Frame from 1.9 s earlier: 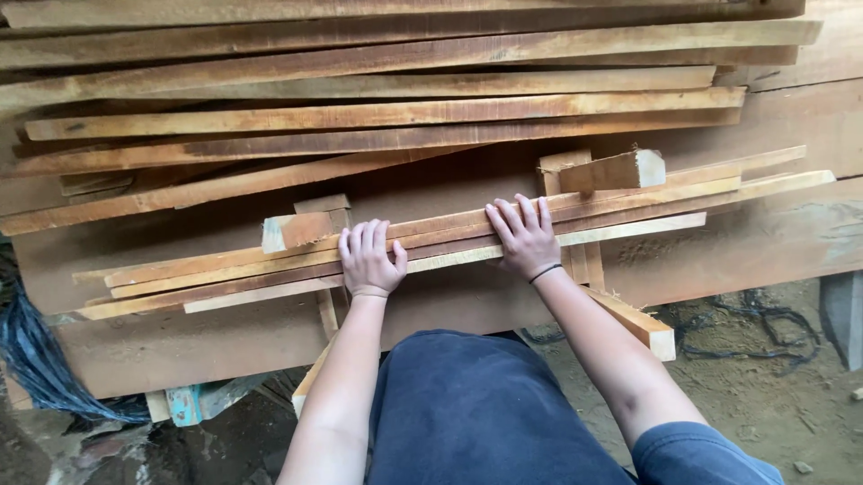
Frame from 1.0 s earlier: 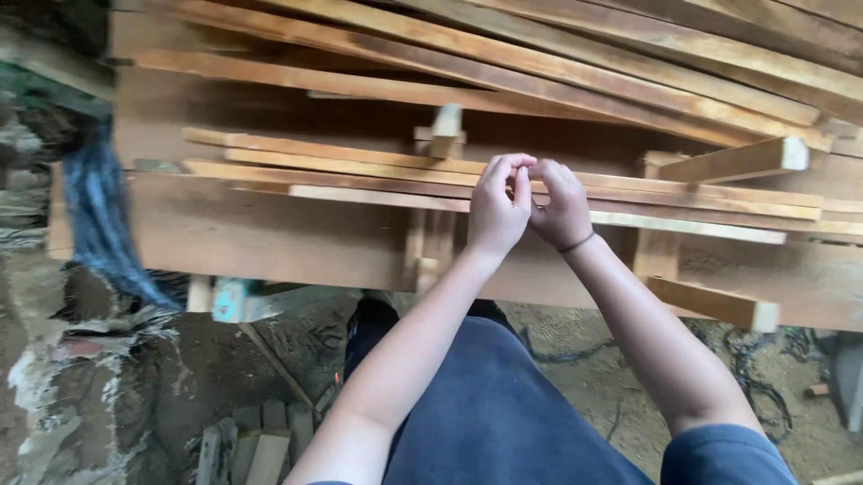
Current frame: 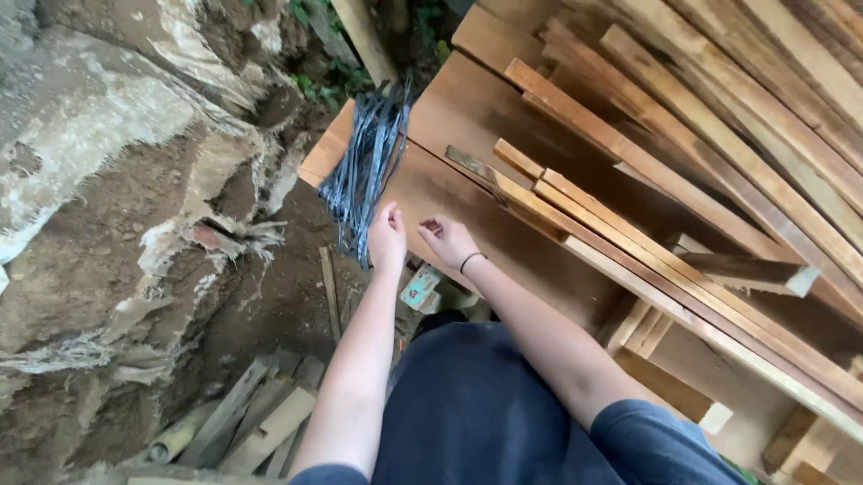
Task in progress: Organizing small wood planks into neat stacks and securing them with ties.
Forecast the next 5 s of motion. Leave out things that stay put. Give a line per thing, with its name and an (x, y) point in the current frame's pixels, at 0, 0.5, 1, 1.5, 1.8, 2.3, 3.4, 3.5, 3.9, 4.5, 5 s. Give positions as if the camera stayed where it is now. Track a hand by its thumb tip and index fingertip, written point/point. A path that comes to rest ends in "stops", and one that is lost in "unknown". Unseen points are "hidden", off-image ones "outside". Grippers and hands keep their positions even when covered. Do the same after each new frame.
dark blue plastic tie strip: hidden (376, 191) (442, 179) (590, 193) (601, 226) hidden (552, 298) (560, 298) (624, 237) (616, 230) (596, 253)
left hand: (399, 214)/(398, 206) (385, 204)/(385, 204) (447, 222)/(449, 220) (496, 255)/(497, 256) (501, 261)/(508, 271) (523, 256)/(553, 259) (537, 305)/(529, 309) (532, 303)/(524, 310) (562, 301)/(549, 308) (615, 270)/(596, 276) (614, 261)/(596, 264)
right hand: (422, 232)/(422, 226) (422, 222)/(425, 218) (444, 178)/(438, 183) (584, 195)/(583, 187) (599, 227)/(595, 216) (585, 240)/(579, 236) (632, 256)/(626, 264) (634, 258)/(623, 250) (648, 244)/(638, 237) (620, 244)/(609, 239) (588, 274)/(599, 280)

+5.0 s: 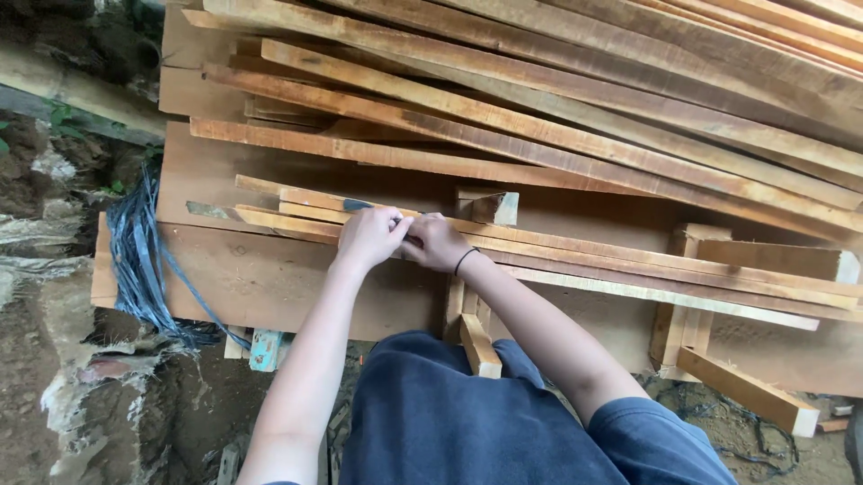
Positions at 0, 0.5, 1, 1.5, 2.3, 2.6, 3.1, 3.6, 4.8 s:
dark blue plastic tie strip: (394, 222) (397, 231) (413, 215) (411, 212) (407, 218) (408, 216) (412, 218) (421, 238) (417, 216)
left hand: (407, 223)/(401, 231) (402, 234)/(397, 233) (411, 195)/(413, 198) (418, 210)/(416, 207) (414, 207)/(411, 203) (415, 202)/(410, 200) (416, 200)/(413, 199) (414, 267)/(418, 257) (414, 227)/(408, 235)
right hand: (400, 244)/(414, 243) (406, 229)/(414, 242) (419, 196)/(422, 217) (420, 193)/(432, 190) (424, 207)/(413, 199) (426, 213)/(417, 212) (421, 202)/(418, 196) (429, 199)/(431, 205) (423, 185)/(418, 196)

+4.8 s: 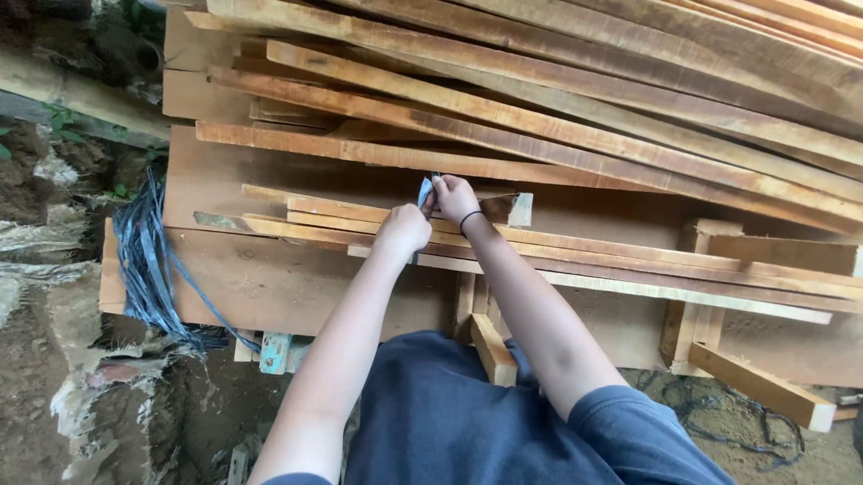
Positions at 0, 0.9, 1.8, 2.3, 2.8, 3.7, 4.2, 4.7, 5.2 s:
left hand: (424, 222)/(417, 230) (423, 232)/(413, 245) (425, 233)/(420, 247) (428, 229)/(420, 243) (419, 206)/(421, 220) (432, 235)/(419, 255) (364, 155)/(381, 175) (423, 128)/(430, 145) (409, 211)/(411, 209)
right hand: (431, 180)/(426, 191) (423, 183)/(419, 192) (421, 201)/(423, 208) (423, 194)/(424, 201) (426, 198)/(422, 207) (425, 189)/(422, 196) (418, 201)/(422, 206) (421, 204)/(423, 215) (424, 197)/(425, 207)

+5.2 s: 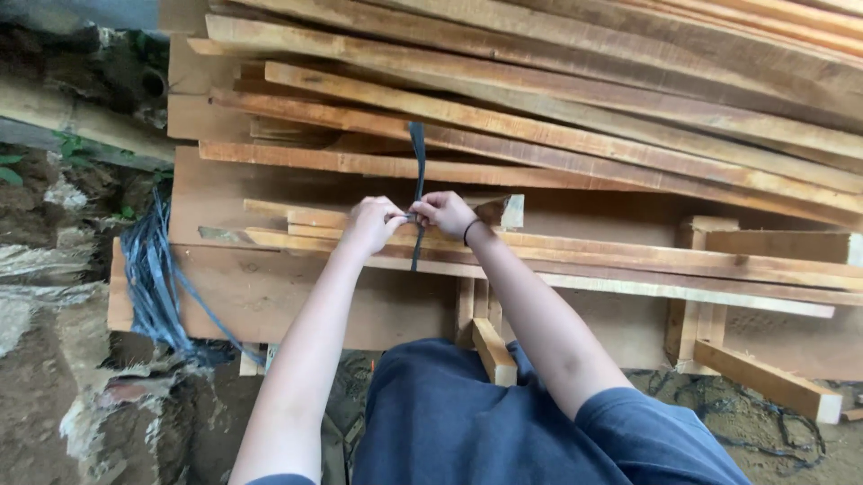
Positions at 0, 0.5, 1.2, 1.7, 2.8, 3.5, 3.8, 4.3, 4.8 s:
dark blue plastic tie strip: (419, 226) (418, 227) (413, 226) (416, 224) (420, 227) (419, 227) (419, 220) (415, 224) (387, 249)
left hand: (401, 221)/(403, 219) (411, 221)/(409, 220) (410, 213)/(408, 214) (410, 215)/(408, 214) (402, 203)/(405, 206) (424, 207)/(424, 204) (416, 198)/(419, 206) (408, 189)/(407, 190) (251, 283)/(250, 281)
right hand: (415, 207)/(416, 216) (417, 205)/(416, 216) (418, 215)/(411, 206) (424, 224)/(424, 226) (422, 238)/(435, 227) (426, 228)/(435, 229) (421, 234)/(429, 236) (417, 233)/(431, 236) (317, 273)/(334, 271)

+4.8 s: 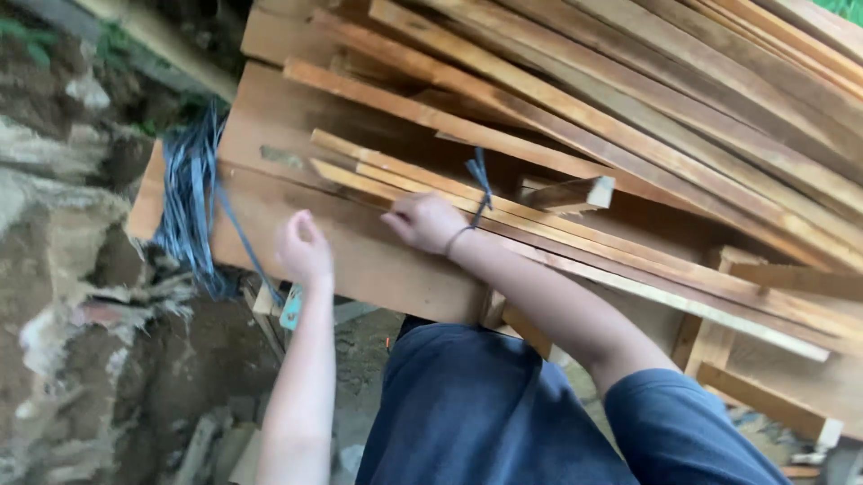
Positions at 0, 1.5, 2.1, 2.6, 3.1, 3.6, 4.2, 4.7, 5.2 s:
dark blue plastic tie strip: hidden (474, 192) (627, 294) (563, 330) (549, 307) (561, 246) (630, 243) (661, 252) (656, 276)
left hand: (307, 217)/(305, 215) (445, 235)/(444, 228) (608, 292)/(605, 278) (605, 263)/(597, 253) (606, 253)/(585, 254) (602, 268)/(581, 262) (652, 253)/(633, 268) (652, 254)/(636, 266) (647, 253)/(642, 262)
right hand: (386, 219)/(400, 222) (480, 203)/(463, 198) (628, 303)/(612, 297) (570, 336)/(558, 338) (550, 321)/(551, 323) (518, 328)/(518, 331) (586, 332)/(578, 343) (653, 318)/(638, 326) (640, 287)/(636, 282)

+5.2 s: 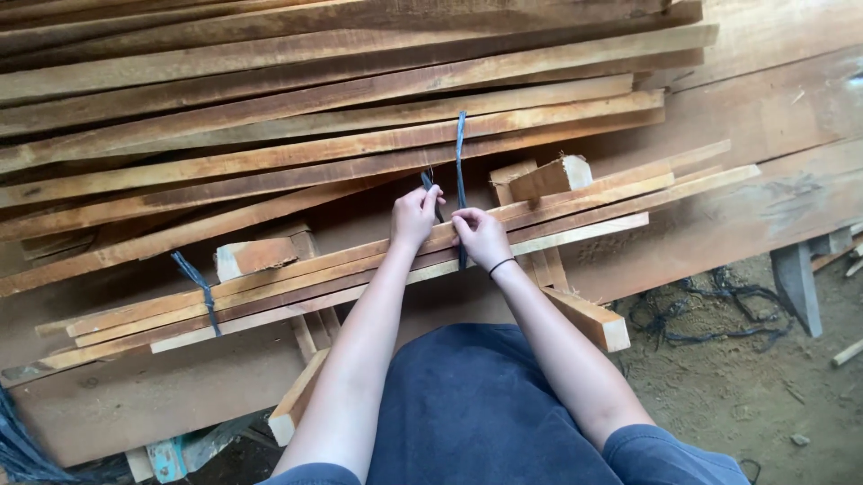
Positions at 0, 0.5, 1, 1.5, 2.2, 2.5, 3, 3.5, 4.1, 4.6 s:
dark blue plastic tie strip: (461, 202) (455, 204) (440, 183) (434, 198) (437, 209) (435, 215) stops
left hand: (436, 189)/(442, 198) (404, 174)/(416, 182) (449, 191)/(446, 203) (433, 195)/(437, 207) (434, 214)/(433, 209) (435, 218)/(434, 214) (434, 210)/(430, 219) (427, 195)/(434, 210) (431, 192)/(437, 197) (419, 193)/(427, 202)
right hand: (455, 221)/(451, 218) (449, 216)/(442, 212) (441, 211)/(440, 208) (439, 213)/(438, 212) (439, 224)/(433, 210) (444, 220)/(441, 218) (440, 226)/(437, 214) (443, 236)/(440, 239) (446, 244)/(439, 245) (447, 227)/(440, 222)

